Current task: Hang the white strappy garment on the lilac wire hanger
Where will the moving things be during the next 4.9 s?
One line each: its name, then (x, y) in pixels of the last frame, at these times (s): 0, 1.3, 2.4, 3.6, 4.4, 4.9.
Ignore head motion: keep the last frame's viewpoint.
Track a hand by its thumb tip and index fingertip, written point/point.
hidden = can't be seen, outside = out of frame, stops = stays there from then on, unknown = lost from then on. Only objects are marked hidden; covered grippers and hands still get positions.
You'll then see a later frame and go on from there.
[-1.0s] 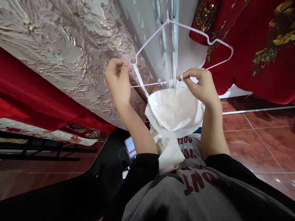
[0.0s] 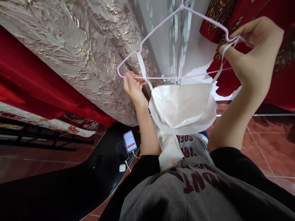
lilac wire hanger: (182, 48) (183, 49) (176, 49) (178, 50) (180, 49) (182, 49)
left hand: (123, 69)/(134, 77) (140, 72)/(148, 84) (137, 67)/(142, 75) (137, 66)/(142, 78) (120, 74)/(105, 70) (139, 49)/(140, 39)
right hand: (223, 51)/(226, 43) (182, 81)/(178, 76) (208, 65)/(207, 67) unknown

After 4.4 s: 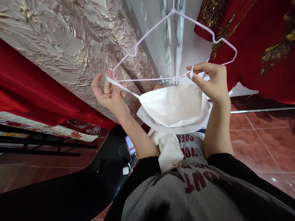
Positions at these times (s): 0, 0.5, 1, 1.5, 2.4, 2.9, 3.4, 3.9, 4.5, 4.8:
white strappy garment: (172, 118) (175, 120) (177, 119) (179, 117) (176, 119) (173, 120) (175, 120) (175, 116) (177, 119) (178, 119)
left hand: (117, 78)/(102, 75) (134, 53)/(135, 44) (122, 69)/(125, 71) (125, 68)/(135, 76) (128, 68)/(143, 74) (129, 74)/(135, 75) (132, 69)/(141, 77) (135, 73)/(141, 80) (135, 72)/(141, 81) (137, 73)/(141, 80)
right hand: (188, 74)/(188, 73) (187, 78)/(187, 77) (185, 77)/(186, 74) (236, 51)/(235, 50) (185, 80)/(181, 76) (184, 82)/(180, 79) (207, 66)/(207, 67) (245, 38)/(247, 15) (261, 58)/(286, 27) unknown

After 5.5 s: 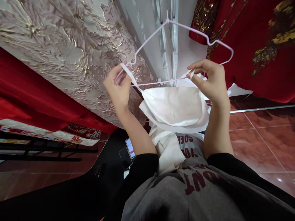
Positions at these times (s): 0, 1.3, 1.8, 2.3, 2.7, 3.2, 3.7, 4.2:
lilac wire hanger: (171, 55) (172, 56) (170, 55) (168, 56) (170, 56) (166, 56) stops
left hand: (129, 71)/(127, 67) (115, 75)/(132, 82) (118, 74)/(133, 82) (112, 68)/(129, 71) (111, 78)/(108, 73) (125, 73)/(135, 82) (126, 75)/(135, 84) (130, 77)/(136, 84)
right hand: (188, 75)/(187, 71) (214, 64)/(219, 47) (188, 72)/(185, 64) (178, 82)/(175, 83) (179, 83)/(176, 82) (203, 70)/(201, 67) (217, 54)/(223, 28) (192, 73)/(185, 72)

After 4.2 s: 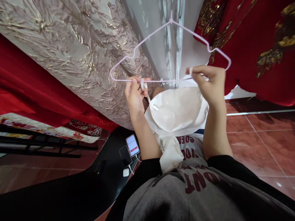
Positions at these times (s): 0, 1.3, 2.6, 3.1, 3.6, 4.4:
lilac wire hanger: (171, 56) (178, 54) (176, 56) (183, 53) (175, 54) (175, 56)
left hand: (135, 75)/(140, 82) (127, 74)/(132, 76) (137, 82)/(146, 88) (114, 76)/(110, 68) (129, 76)/(133, 79) (138, 75)/(140, 79)
right hand: (196, 73)/(189, 72) (196, 69)/(195, 61) (178, 88)/(174, 83) (190, 76)/(187, 80) (210, 64)/(217, 50) unknown

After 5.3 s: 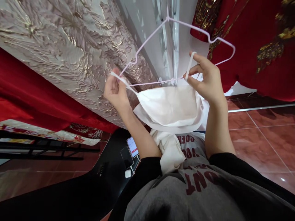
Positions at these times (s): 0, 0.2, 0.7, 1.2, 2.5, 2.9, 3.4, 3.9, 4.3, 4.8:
white strappy garment: (171, 120) (173, 121) (174, 121) (178, 119) (176, 120) (171, 121) (174, 121) (174, 121) (173, 121) (178, 120)
left hand: (123, 76)/(118, 72) (136, 65)/(138, 65) (127, 76)/(136, 82) (117, 77)/(132, 83) (107, 67)/(114, 59) (124, 78)/(130, 78) (120, 73)/(135, 81) (119, 72)/(134, 81) (123, 73)/(135, 83) (127, 75)/(136, 81)
right hand: (186, 78)/(188, 54) (187, 78)/(189, 55) (184, 78)/(188, 53) (216, 62)/(223, 53) (181, 81)/(178, 79) (180, 81)/(177, 79) (199, 70)/(202, 70) (204, 70)/(204, 66) (209, 60)/(202, 46) (225, 59)/(224, 46)

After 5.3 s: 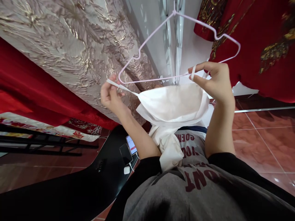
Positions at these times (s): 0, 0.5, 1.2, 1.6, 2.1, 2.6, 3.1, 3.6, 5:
lilac wire hanger: (177, 49) (179, 48) (175, 49) (177, 50) (178, 50) (177, 50) (179, 49) (171, 50) (167, 51)
white strappy garment: (172, 118) (177, 119) (177, 118) (178, 116) (177, 118) (173, 119) stops
left hand: (112, 82)/(112, 79) (134, 54)/(140, 60) (123, 72)/(131, 76) (124, 73)/(131, 78) (125, 70)/(133, 77) (135, 78)/(147, 87) (113, 72)/(112, 67) (129, 71)/(137, 76) (131, 69)/(138, 74)
right hand: (190, 78)/(189, 74) (190, 81)/(190, 77) (224, 58)/(229, 51) (229, 49)/(230, 40) (219, 51)/(220, 37) (178, 84)/(175, 78) (180, 85)/(176, 79) (207, 66)/(217, 50) (200, 61)/(195, 52)

